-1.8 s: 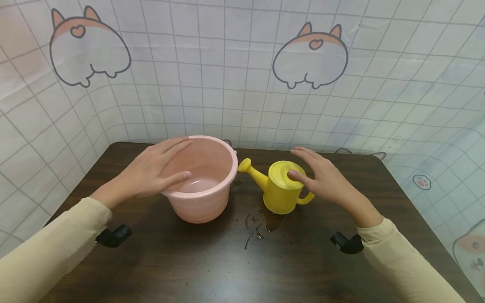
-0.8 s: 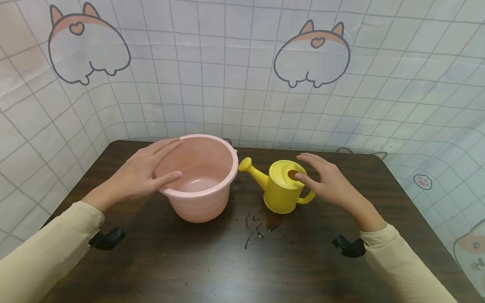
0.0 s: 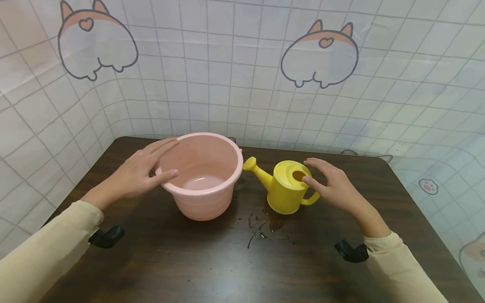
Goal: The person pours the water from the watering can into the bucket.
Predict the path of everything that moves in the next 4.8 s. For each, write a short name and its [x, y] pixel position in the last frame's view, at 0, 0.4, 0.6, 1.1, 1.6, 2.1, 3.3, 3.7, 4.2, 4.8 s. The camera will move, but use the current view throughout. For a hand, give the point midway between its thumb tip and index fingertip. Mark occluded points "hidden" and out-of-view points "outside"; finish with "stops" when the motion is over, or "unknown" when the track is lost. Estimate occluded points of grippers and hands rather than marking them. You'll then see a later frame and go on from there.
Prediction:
left hand: [181, 157] [177, 157] stops
right hand: [301, 171] [303, 172] [303, 173] [303, 175] [305, 179] [306, 183] [306, 187] [307, 187] [309, 186] [312, 181]

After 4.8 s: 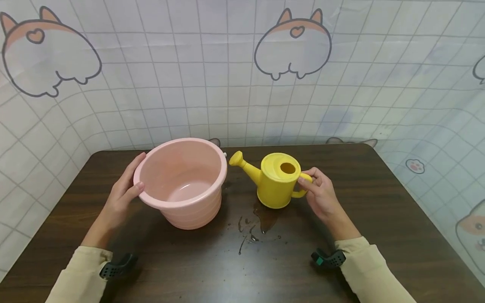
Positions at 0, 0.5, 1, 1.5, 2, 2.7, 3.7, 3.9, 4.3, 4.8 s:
yellow watering can: [277, 183] [281, 177] [285, 173] [285, 172] [282, 173] [278, 170] [275, 169] stops
pink plastic bucket: [183, 183] [183, 183] [183, 183] [184, 183] [187, 183] [191, 182] stops
left hand: [147, 169] [147, 169] [147, 169] [147, 169] [150, 168] [155, 166] stops
right hand: [297, 176] [302, 171] [308, 167] [308, 165] [305, 165] [302, 161] [300, 159] stops

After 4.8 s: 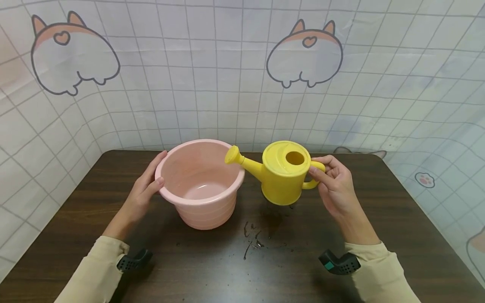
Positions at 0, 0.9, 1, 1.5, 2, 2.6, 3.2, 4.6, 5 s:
yellow watering can: [284, 175] [284, 172] [284, 172] [284, 171] [281, 169] [279, 167] [277, 164] [274, 176] [276, 172]
right hand: [308, 165] [307, 161] [307, 160] [306, 160] [304, 157] [302, 154] [299, 150] [296, 154] [300, 154]

